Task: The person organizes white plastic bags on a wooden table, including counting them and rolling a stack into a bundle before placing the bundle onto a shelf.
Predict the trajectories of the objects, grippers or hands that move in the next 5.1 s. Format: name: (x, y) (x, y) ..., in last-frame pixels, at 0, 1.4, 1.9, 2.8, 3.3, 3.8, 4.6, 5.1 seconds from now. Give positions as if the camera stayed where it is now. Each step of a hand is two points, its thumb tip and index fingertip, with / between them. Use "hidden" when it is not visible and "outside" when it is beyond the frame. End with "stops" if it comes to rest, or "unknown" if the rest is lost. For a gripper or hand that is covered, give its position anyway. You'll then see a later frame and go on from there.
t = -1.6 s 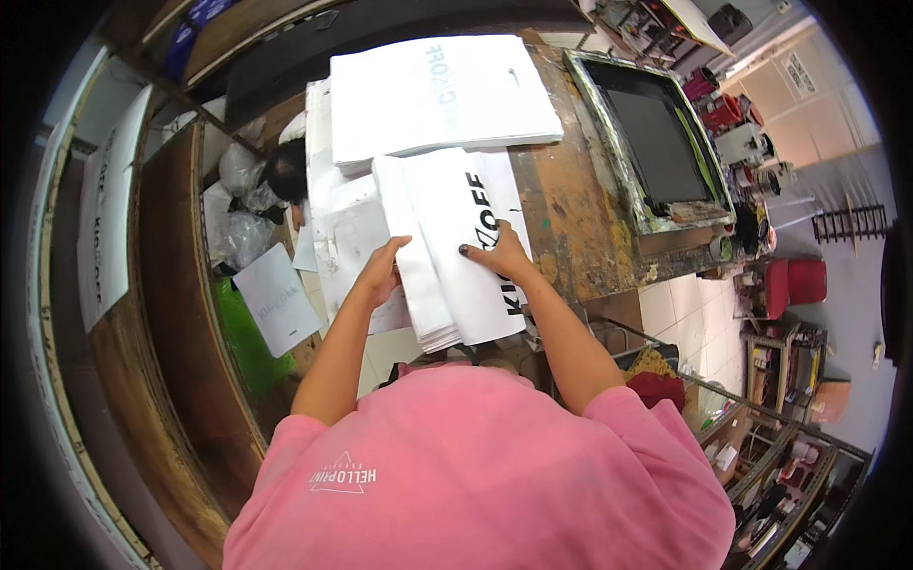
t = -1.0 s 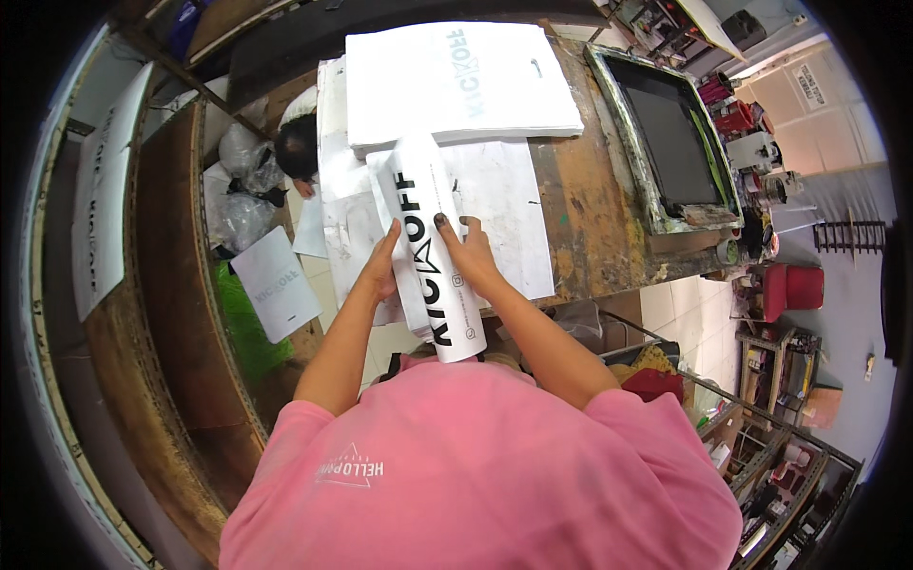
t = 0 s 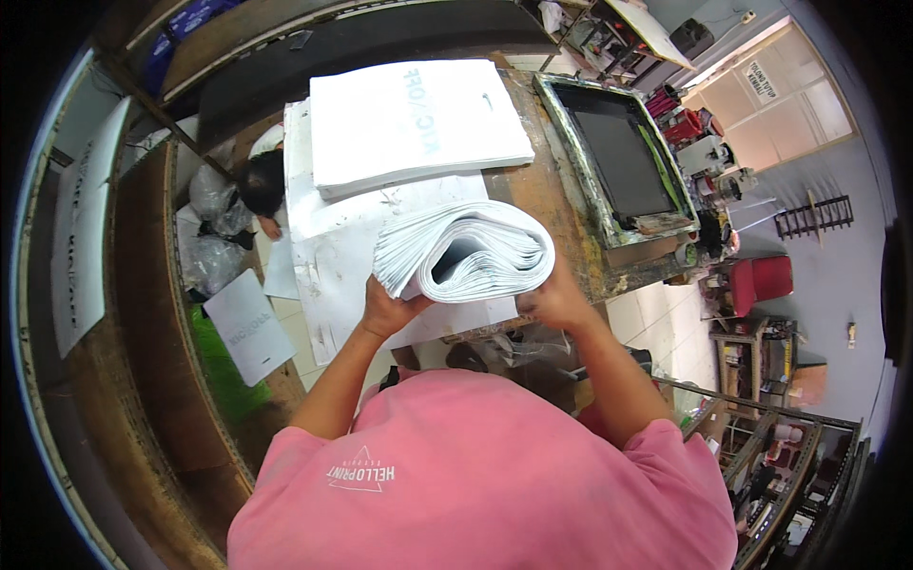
thick stack of white KICKOFF bags: (465, 256) (488, 252) (482, 246) (466, 255) (441, 249) (477, 255) (457, 244) (477, 267)
left hand: (436, 298)/(423, 258) (435, 308)/(421, 240) (436, 299)/(419, 237) (439, 311)/(422, 242) (439, 314)/(424, 239) (438, 316)/(427, 247) (441, 309)/(423, 235) (422, 288)/(424, 262)
right hand: (499, 296)/(508, 218) (449, 266)/(484, 124) (402, 266)/(449, 97) (441, 247)/(495, 131) (381, 254)/(387, 134) (393, 237)/(439, 101) (469, 232)/(518, 153) (427, 329)/(455, 286)

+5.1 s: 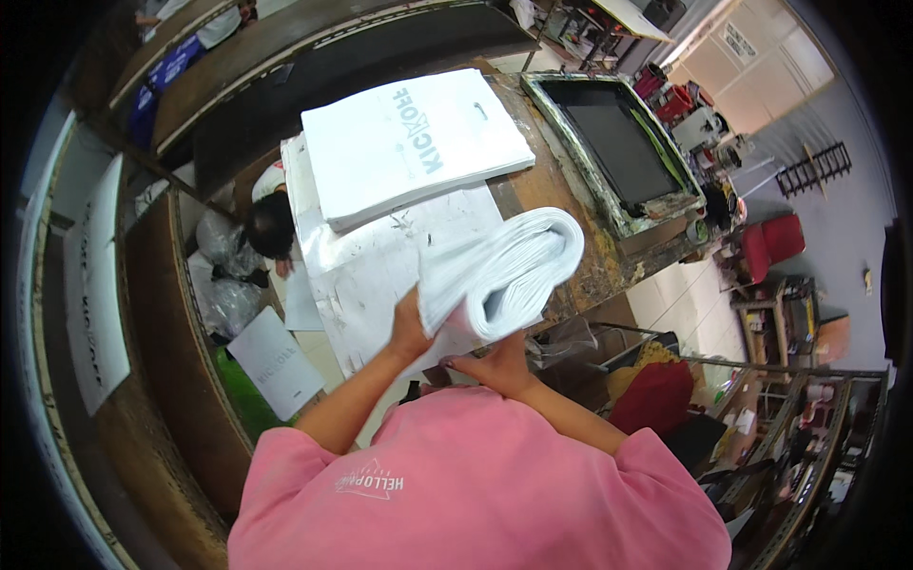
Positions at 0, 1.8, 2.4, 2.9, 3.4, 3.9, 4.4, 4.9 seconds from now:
thick stack of white KICKOFF bags: (499, 278) (482, 260) (473, 262) (462, 270) (466, 271) stops
left hand: (448, 305)/(446, 280) (528, 235)/(518, 232) (424, 237)/(415, 230) (374, 295)/(361, 292) (390, 288)/(365, 268) (390, 285)/(363, 274) (385, 309)/(367, 310) (398, 315)/(373, 310)
right hand: (459, 345)/(481, 300) (499, 245)/(501, 233) (550, 234)/(548, 230) (548, 232)/(542, 227) (556, 232)/(547, 225) (558, 224)/(552, 218) (572, 237)/(581, 236) (569, 232)/(575, 238)

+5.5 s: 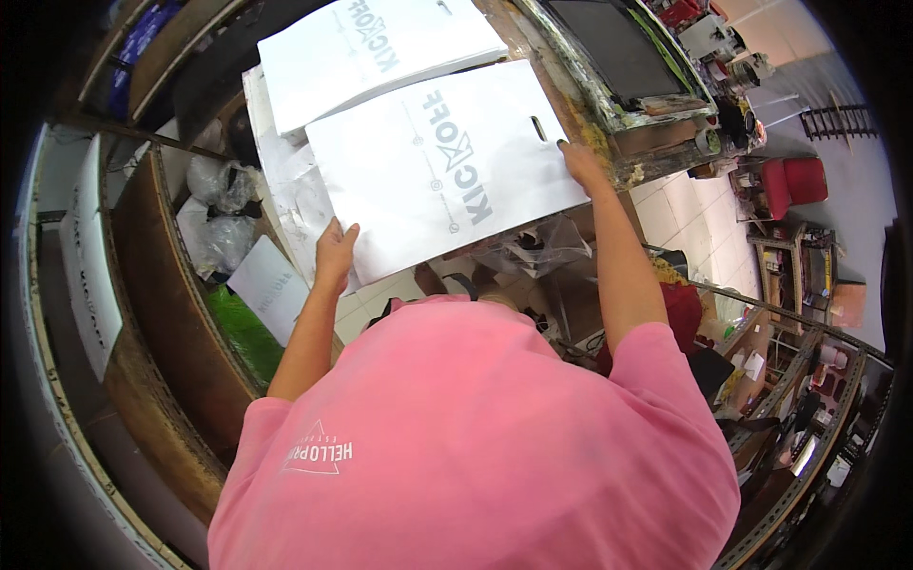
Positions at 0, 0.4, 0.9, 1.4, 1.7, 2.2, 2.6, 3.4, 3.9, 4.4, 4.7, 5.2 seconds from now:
left hand: (357, 225)/(341, 217) (362, 228)/(353, 212) (365, 243)/(353, 214) (366, 154)/(327, 130) (366, 158)/(330, 134) (356, 171)/(329, 139) unknown
right hand: (561, 143)/(565, 149) (559, 143)/(572, 147) (441, 230)/(441, 206) (433, 240)/(436, 208) (429, 243)/(438, 211) (336, 175)/(345, 131) (444, 121)/(466, 86) (389, 164)/(409, 125) (464, 140)/(491, 107) (466, 139)/(492, 106) (462, 125)/(497, 105) (422, 171)/(445, 134)

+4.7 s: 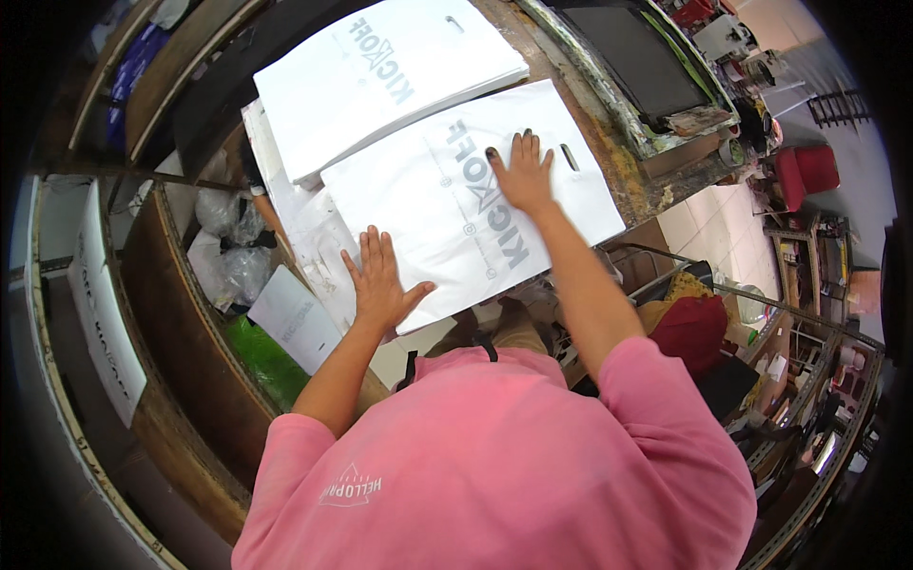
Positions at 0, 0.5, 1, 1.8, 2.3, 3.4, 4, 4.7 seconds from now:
left hand: (433, 284)/(380, 235) (429, 287)/(377, 236) (424, 286)/(375, 235) (408, 284)/(373, 240) (425, 308)/(403, 265) (409, 318)/(389, 269) (367, 264)/(345, 248) (368, 248)/(351, 256)
right hand: (486, 158)/(520, 132) (448, 212)/(469, 169) (416, 274)/(428, 221) (549, 219)/(587, 185) (537, 212)/(577, 182) (550, 240)/(580, 202) (550, 179)/(585, 152) (552, 159)/(577, 152)

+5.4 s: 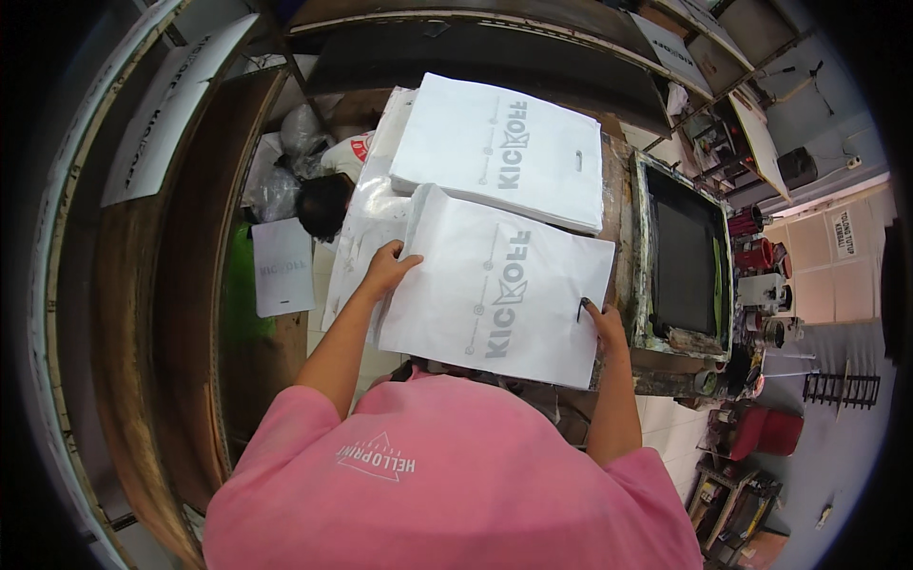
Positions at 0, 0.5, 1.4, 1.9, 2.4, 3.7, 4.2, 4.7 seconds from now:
thick stack of white KICKOFF bags: (499, 289) (492, 288) (493, 289) (503, 294) (522, 189) (512, 156) stops
left hand: (420, 258)/(411, 254) (406, 251)/(404, 258) (402, 256)/(398, 251) (405, 261)/(405, 254) (416, 131)/(416, 128) (430, 113)/(426, 114) (432, 123)/(427, 125) (429, 122)/(430, 116)
right hand: (586, 302)/(589, 309) (586, 306)/(583, 303) (580, 309)/(584, 301) (596, 319)/(600, 308) (621, 203)/(622, 196) (599, 164)/(598, 162) (599, 175)/(596, 174) (597, 176)/(598, 178)

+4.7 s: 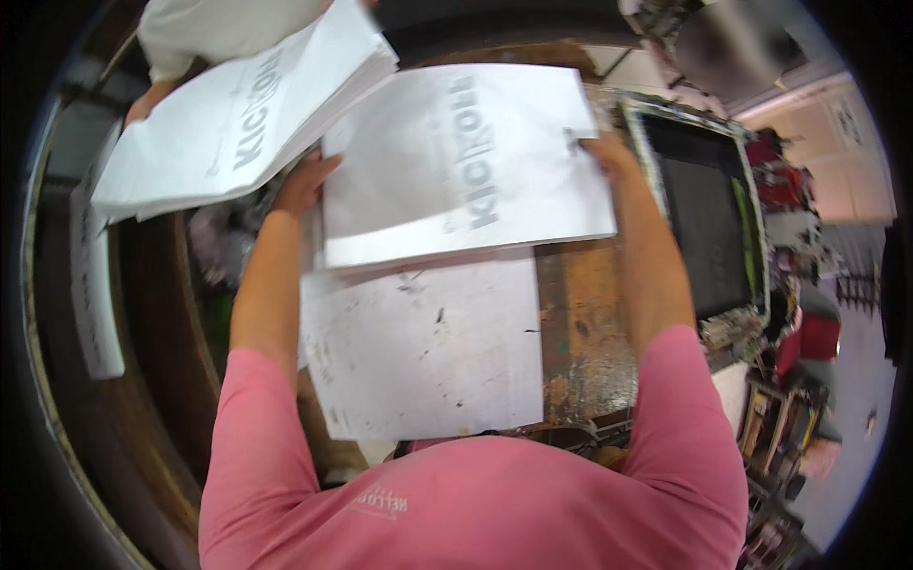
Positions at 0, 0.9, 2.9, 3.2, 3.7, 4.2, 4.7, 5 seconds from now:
thick stack of white KICKOFF bags: (464, 164) (464, 224) hidden hidden hidden hidden hidden hidden
thin bunch of white KICKOFF bags: (94, 306) (94, 306) (111, 360) (142, 402) (243, 459) (456, 336) (464, 317) (467, 319)
left hand: (339, 160)/(340, 146) (355, 466)/(352, 461) (139, 392)/(135, 383) (181, 447)/(174, 429) (245, 422)/(258, 399) (349, 387)/(346, 366) (360, 363)/(354, 349) (218, 336)/(231, 332)
right hand: (577, 141)/(579, 141) (473, 411)/(468, 397) (175, 397)/(196, 377) (166, 392)/(165, 377) (230, 526)/(204, 480) (567, 354)/(573, 322) (577, 332)/(586, 305) (591, 334)/(623, 325)

